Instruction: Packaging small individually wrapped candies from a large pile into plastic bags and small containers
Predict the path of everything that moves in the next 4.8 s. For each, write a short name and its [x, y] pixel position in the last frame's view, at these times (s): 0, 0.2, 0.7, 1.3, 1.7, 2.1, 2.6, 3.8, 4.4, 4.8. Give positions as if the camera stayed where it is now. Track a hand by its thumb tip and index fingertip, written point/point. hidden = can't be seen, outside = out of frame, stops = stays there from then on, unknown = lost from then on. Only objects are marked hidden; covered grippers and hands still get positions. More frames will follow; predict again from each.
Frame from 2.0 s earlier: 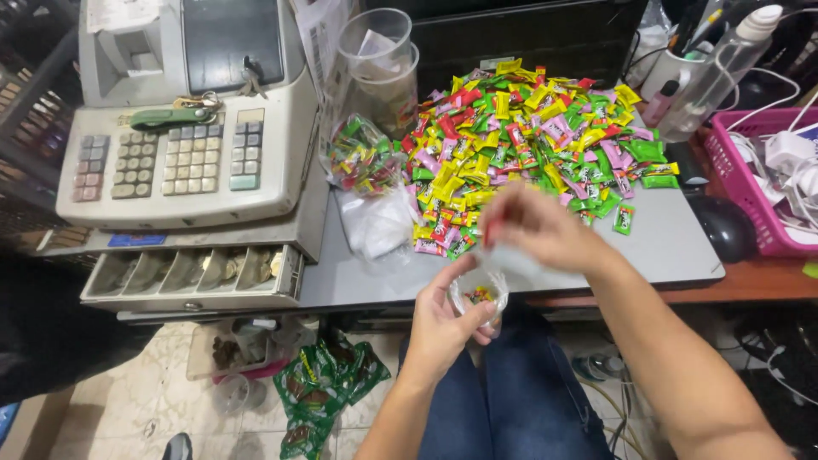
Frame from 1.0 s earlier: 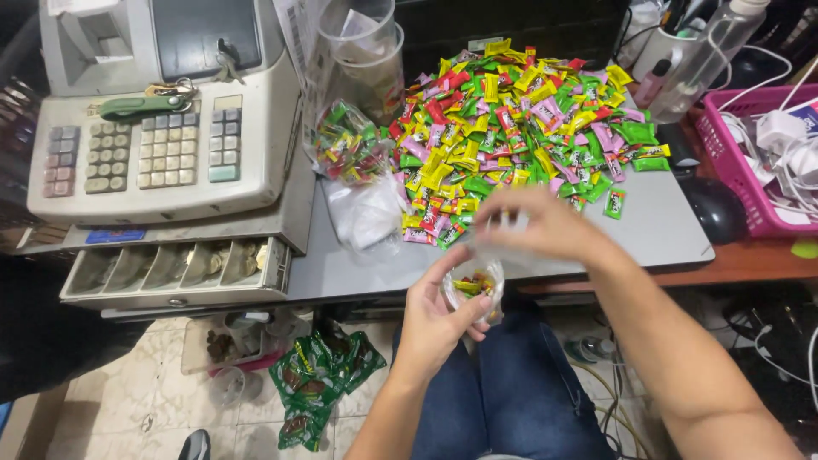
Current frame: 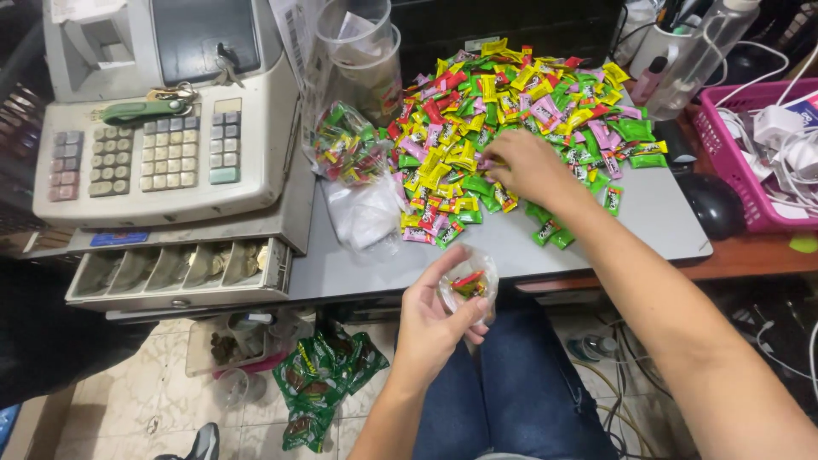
clear plastic bag of candies: [468, 284] [459, 285] [463, 281] [469, 277] [470, 276] [468, 285] [489, 291] [469, 297] [470, 296] [495, 291]
pink wrapped candy: hidden hidden hidden [540, 116] [532, 156] hidden hidden hidden hidden hidden
left hand: [486, 299]/[463, 249] [478, 298]/[455, 248] [484, 295]/[453, 235] [489, 288]/[460, 231] [489, 288]/[461, 229] [446, 274]/[463, 253] [452, 291]/[469, 297] [483, 307]/[505, 345] [485, 319]/[505, 341] [486, 333]/[493, 329]
right hand: [484, 178]/[484, 162] [491, 156]/[500, 160] [516, 135]/[505, 114] [545, 131]/[538, 116] [535, 160]/[536, 140] [484, 301]/[490, 293] [510, 286]/[496, 280] [571, 333]/[560, 334] [547, 328]/[531, 309] [534, 353]/[530, 342]

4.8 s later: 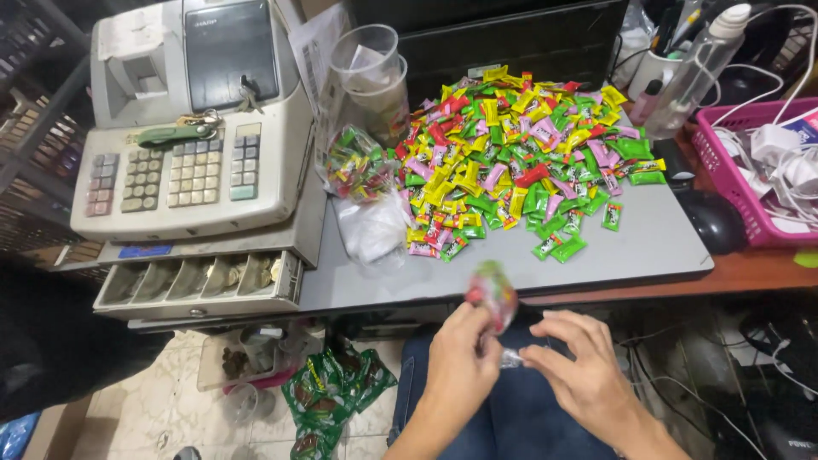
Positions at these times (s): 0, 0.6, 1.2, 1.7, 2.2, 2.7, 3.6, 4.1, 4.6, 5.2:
clear plastic bag of candies: [492, 300] [526, 382] [511, 327] [530, 388] [490, 334] [352, 150] [382, 144] stops
small clear plastic bag: hidden hidden hidden hidden hidden hidden [363, 224] [361, 220] [385, 218] [493, 360]
left hand: [484, 342]/[491, 337] [509, 341]/[524, 318] [515, 342]/[510, 344] [535, 355]/[524, 338] [480, 303]/[487, 298] [359, 192]/[324, 163] [357, 238]/[361, 220] [375, 239]/[366, 218] [376, 247]/[364, 231] [490, 311]/[481, 263]
right hand: [531, 361]/[526, 350] [526, 331]/[544, 320] [513, 339]/[518, 332] [544, 330]/[530, 330] [479, 379]/[482, 289] [368, 162]/[350, 134] [384, 230]/[386, 232] [379, 231]/[381, 230] [432, 196]/[425, 199] [517, 289]/[507, 290]

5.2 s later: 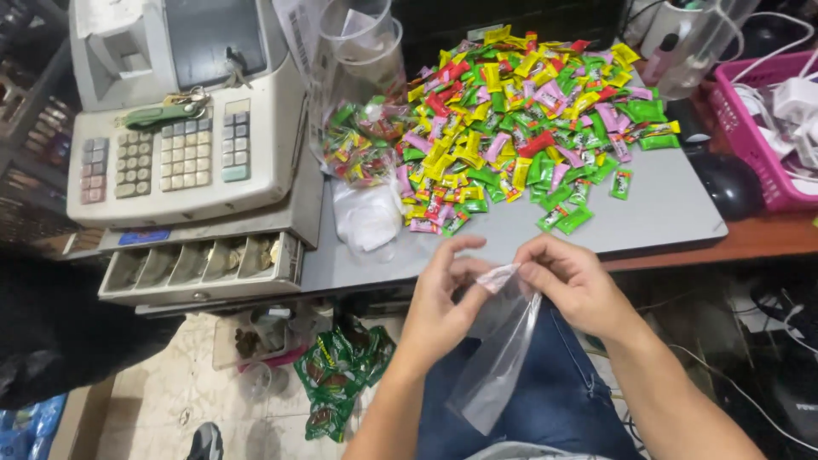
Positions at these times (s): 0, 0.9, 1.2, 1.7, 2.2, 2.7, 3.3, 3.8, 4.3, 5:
small clear plastic bag: [498, 339] [516, 352] [529, 339] [516, 335] [512, 332] [524, 337] [524, 312] [498, 246] [491, 244] [497, 300]
yellow wrapped candy: hidden hidden hidden hidden hidden hidden hidden [521, 166] [520, 165] [507, 308]
left hand: [495, 289]/[485, 241] [512, 327]/[482, 324] [528, 361]/[505, 323] [501, 332]/[492, 322] [500, 340]/[512, 332] [490, 351]/[515, 323] [490, 313]/[520, 285] [475, 234]/[498, 231] [470, 234]/[488, 231] [493, 303]/[514, 270]
right hand: [523, 266]/[513, 267] [533, 332]/[555, 332] [544, 324]/[560, 318] [546, 338]/[519, 326] [546, 341]/[522, 327] [567, 244]/[552, 214] [516, 199]/[502, 184] [512, 208]/[506, 201] [528, 191]/[511, 187] [501, 326]/[485, 289]

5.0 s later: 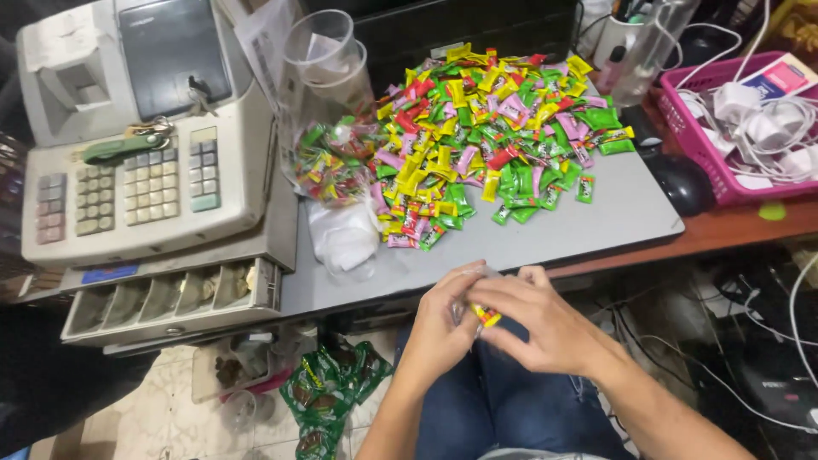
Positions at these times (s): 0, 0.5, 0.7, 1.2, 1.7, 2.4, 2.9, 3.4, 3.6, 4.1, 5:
small clear plastic bag: [476, 307] [481, 308] [474, 305] [472, 307] [464, 303] [460, 303] [454, 303] [448, 302] [452, 300] [443, 304] [437, 303]
yellow wrapped candy: [484, 314] [474, 312] [460, 307] hidden hidden hidden hidden hidden hidden hidden hidden
green wrapped candy: hidden hidden hidden hidden hidden hidden [449, 219] [463, 213] [448, 269] [440, 295] hidden
yellow wrapped candy: hidden hidden hidden hidden hidden hidden hidden hidden hidden [428, 206] [438, 295]
left hand: [472, 310]/[489, 277] [468, 318]/[477, 279] [467, 314]/[472, 279] [479, 308]/[468, 268] [468, 316]/[458, 276] [464, 309]/[449, 272] [461, 302]/[442, 265] [455, 311]/[436, 272] [462, 307]/[443, 266] [447, 313]/[428, 273] [444, 313]/[421, 273]
right hand: [480, 333]/[463, 298] [519, 210]/[500, 194] [521, 199]/[512, 192] [473, 285]/[471, 279] [488, 194]/[492, 191] [449, 210]/[447, 207] [453, 295]/[463, 286] [472, 222]/[476, 218] [460, 274]/[469, 266] [431, 211]/[435, 202] [420, 211]/[409, 205]

